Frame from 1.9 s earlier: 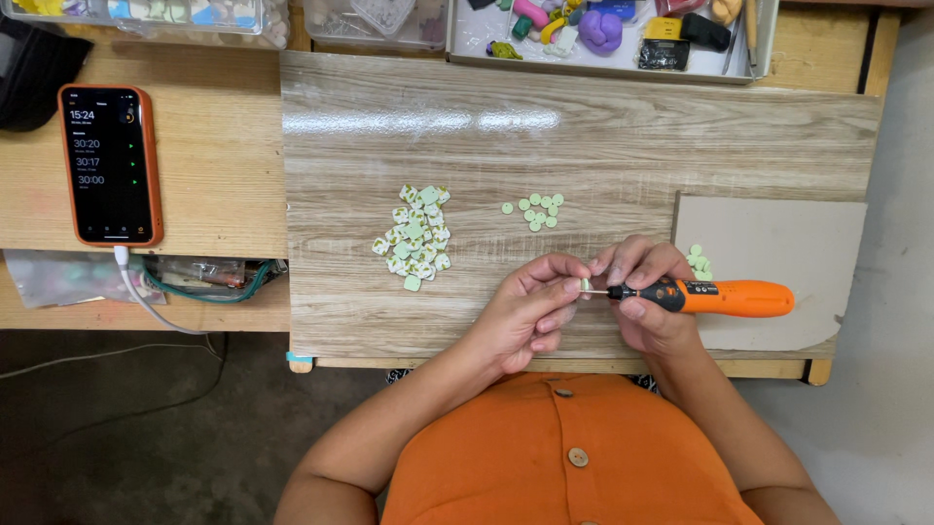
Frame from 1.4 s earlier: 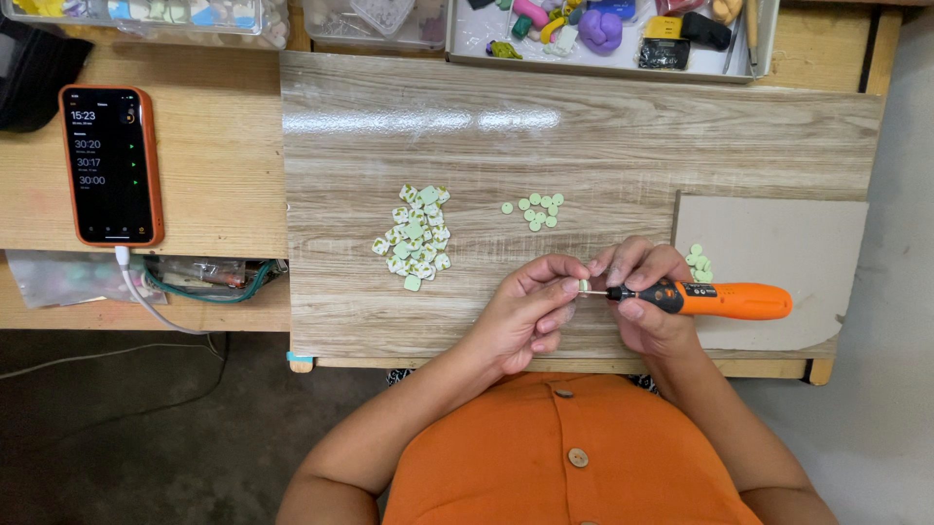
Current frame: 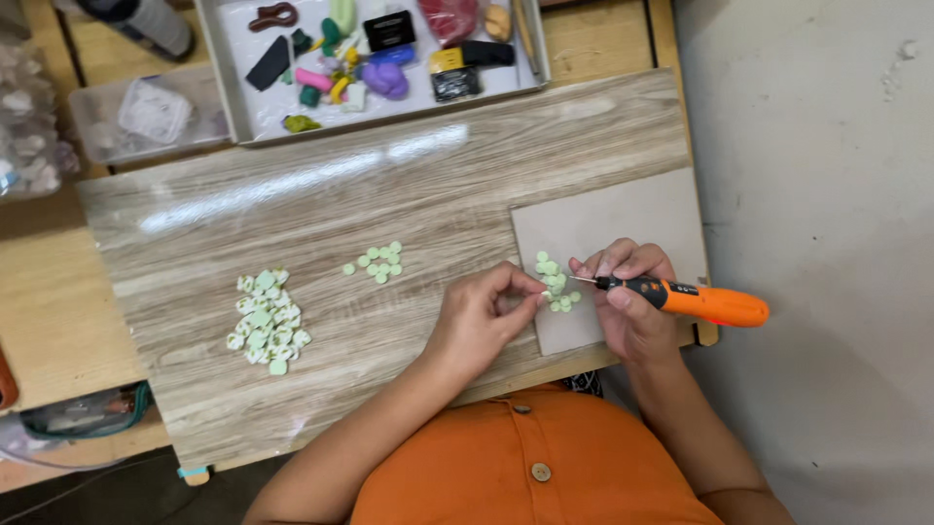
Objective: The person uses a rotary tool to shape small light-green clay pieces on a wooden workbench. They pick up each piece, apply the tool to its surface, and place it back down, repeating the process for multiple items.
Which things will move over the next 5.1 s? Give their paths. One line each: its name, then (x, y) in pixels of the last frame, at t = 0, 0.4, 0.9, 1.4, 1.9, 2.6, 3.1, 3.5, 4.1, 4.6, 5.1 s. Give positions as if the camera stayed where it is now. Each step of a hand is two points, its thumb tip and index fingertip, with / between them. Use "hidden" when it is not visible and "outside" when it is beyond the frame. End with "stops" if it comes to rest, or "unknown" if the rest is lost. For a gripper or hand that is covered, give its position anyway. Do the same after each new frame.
orange and black rotary tool: (686, 299) (699, 299) (664, 272) (555, 280) (485, 264) (498, 284) (528, 310) (536, 314) (541, 312) (542, 330) (541, 343)
small light-green clay disc: (347, 268) (347, 268) (347, 268) (347, 268) (349, 271) (381, 297) (426, 312) (440, 323) (444, 329) (441, 323) (434, 318)
left hand: (539, 302)/(540, 290) (563, 281)/(568, 274) (494, 289)/(497, 277) (398, 302)/(402, 290) (346, 281)/(344, 263) (378, 306)/(371, 294) (417, 324)/(421, 303) (429, 332)/(432, 315) (431, 336)/(436, 318) (427, 327)/(436, 309) (422, 326)/(431, 303)
right hand: (612, 294)/(625, 278) (619, 292)/(633, 277) (593, 272)/(606, 252) (480, 283)/(494, 265) (407, 274)/(425, 257) (429, 303)/(440, 273) (461, 342)/(477, 308) (468, 343)/(482, 315) (475, 334)/(489, 305) (481, 370)/(493, 334) (466, 371)/(480, 344)

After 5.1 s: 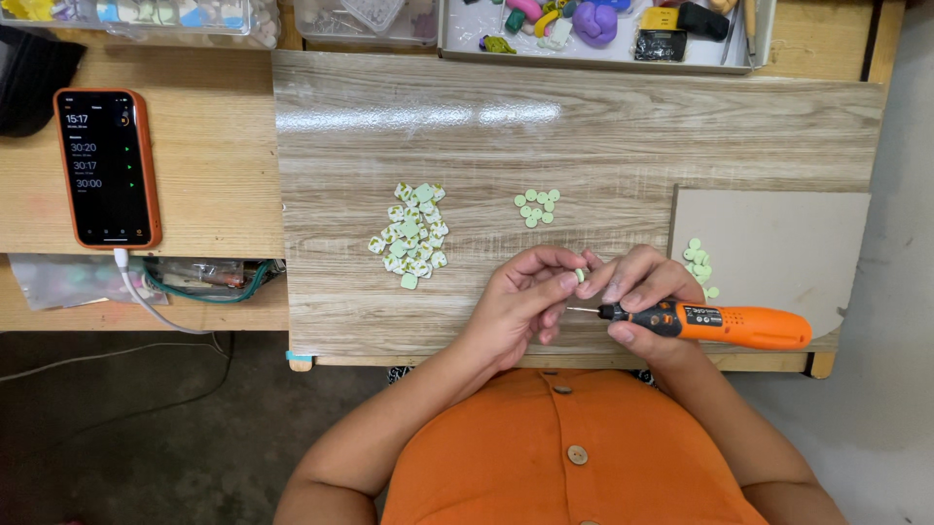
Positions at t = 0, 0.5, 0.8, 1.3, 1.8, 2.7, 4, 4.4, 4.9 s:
orange and black rotary tool: (706, 322) (700, 301) (700, 299) (698, 296) (708, 320) (699, 302) stops
left hand: (572, 277)/(580, 258) (573, 289)/(581, 275) (571, 290)/(580, 276) (572, 291)/(581, 275) (573, 276)/(583, 260) (574, 290)/(580, 275) stops
right hand: (609, 332)/(632, 309) (617, 310)/(637, 285) (621, 307)/(639, 283) (621, 297)/(637, 277) (618, 345)/(638, 316) (615, 316)/(636, 292) stops

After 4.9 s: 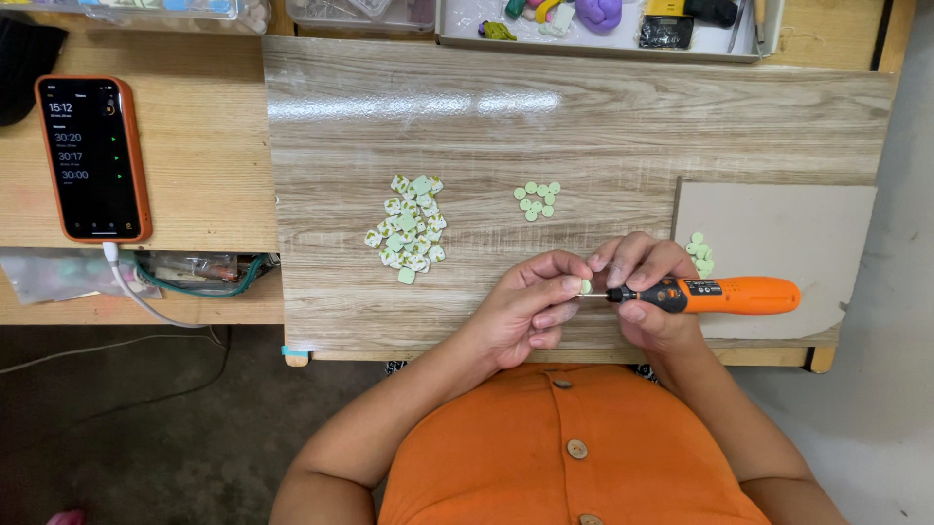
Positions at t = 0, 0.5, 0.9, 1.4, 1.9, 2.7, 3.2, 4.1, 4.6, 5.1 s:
right hand: (620, 315)/(640, 288) (621, 311)/(640, 286) (622, 312)/(641, 286) (621, 310)/(640, 285) (621, 311)/(640, 286) (627, 336)/(640, 302) (631, 327)/(645, 296) (627, 298)/(643, 274) stops

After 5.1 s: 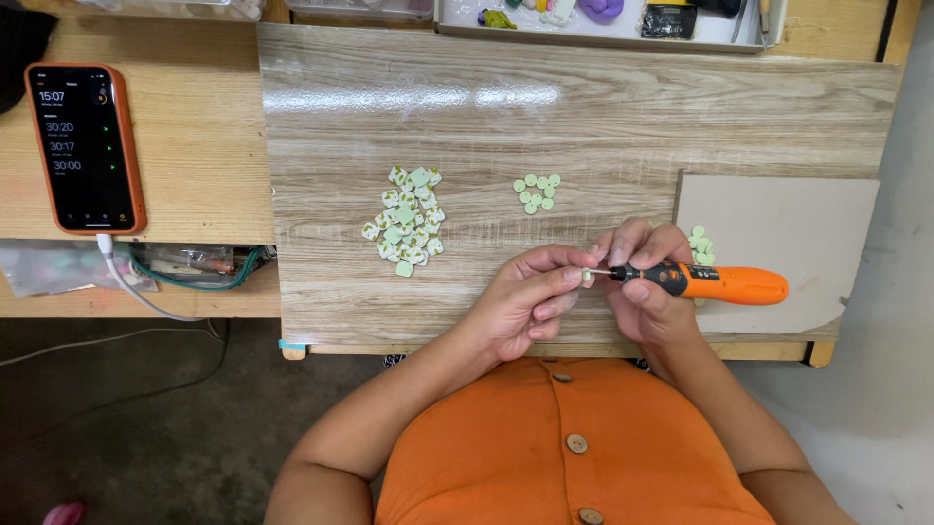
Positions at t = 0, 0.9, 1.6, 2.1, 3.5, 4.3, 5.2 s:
orange and black rotary tool: (700, 281) (710, 285) (710, 293) (716, 294) (842, 322) (720, 250) (682, 243)
small light-green clay disc: (530, 207) (530, 207) (530, 207) (530, 207) (530, 207) (535, 210) (570, 239)
left hand: (575, 276)/(588, 260) (570, 267)/(582, 251) (570, 276)/(579, 254) (588, 287)/(585, 261) (715, 277)/(727, 265) (536, 227)/(535, 204) (563, 244)/(568, 226)
right hand: (628, 285)/(644, 261) (641, 301)/(656, 272) (638, 316)/(652, 286) (652, 313)/(663, 283) (759, 272)/(780, 273) (620, 224)/(643, 216) (640, 269)/(634, 229)

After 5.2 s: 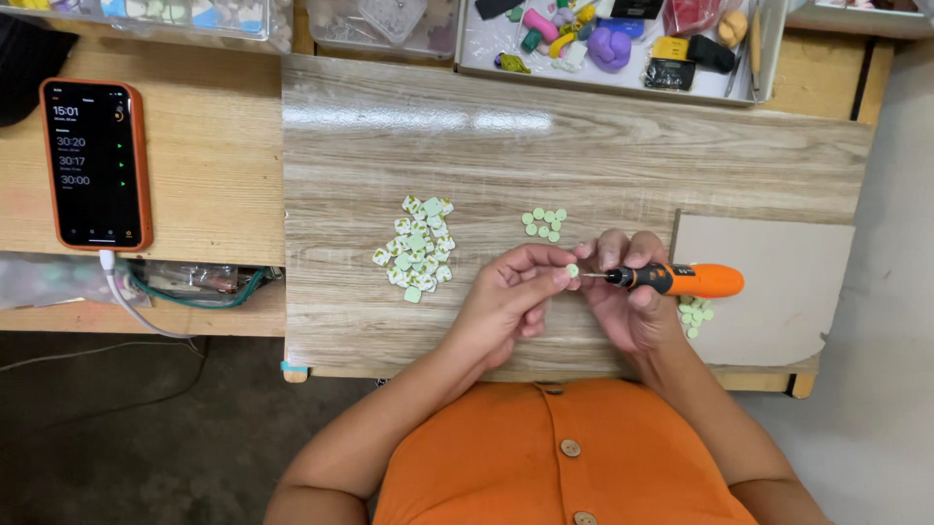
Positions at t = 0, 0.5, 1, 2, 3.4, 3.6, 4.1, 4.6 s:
orange and black rotary tool: (677, 279) (690, 301) (693, 306) (695, 308) (704, 338) (705, 343) (696, 318) (698, 316)
small light-green clay disc: (572, 270) (585, 289) (588, 297) (588, 298) (593, 297) (593, 297) (593, 307) (594, 306)
left hand: (565, 275)/(569, 258) (577, 294)/(585, 276) (578, 302)/(586, 284) (578, 301)/(588, 284) (583, 297)/(589, 281) (590, 302)/(592, 281) (583, 312)/(590, 295) (584, 311)/(589, 295)
right hand: (638, 302)/(632, 263) (622, 311)/(641, 288) (629, 313)/(643, 289) (629, 312)/(645, 288) (620, 358)/(640, 330) (615, 359)/(636, 335) (630, 330)/(646, 307) (631, 327)/(649, 304)

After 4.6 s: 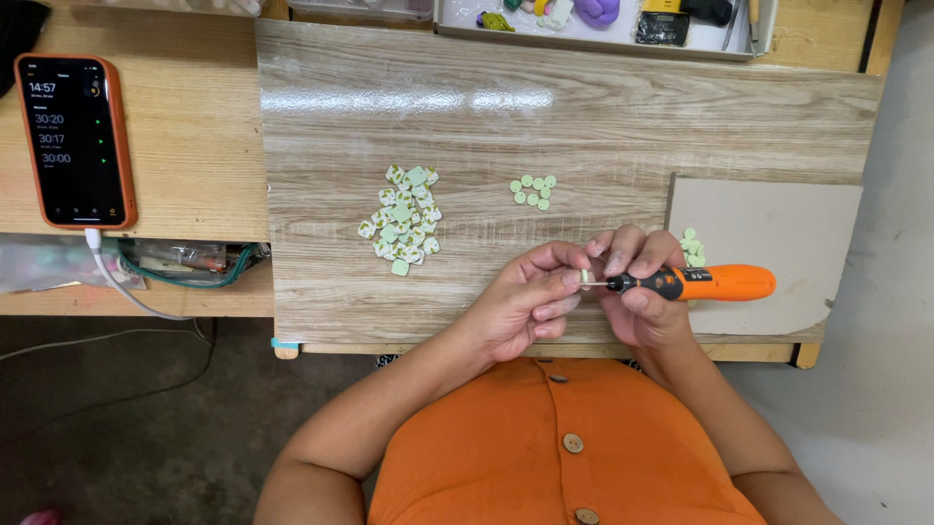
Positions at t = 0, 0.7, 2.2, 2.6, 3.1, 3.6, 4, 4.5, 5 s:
orange and black rotary tool: (693, 283) (692, 279) (703, 298) (703, 293) (692, 287) (690, 286) (692, 283) (696, 278) (706, 296)
right hand: (625, 296)/(644, 272) (623, 289)/(642, 265) (624, 329)/(645, 297) (626, 309)/(647, 281) (615, 300)/(637, 275) (616, 299)/(637, 276) (623, 292)/(641, 267) (627, 285)/(643, 262) (638, 335)/(651, 300)

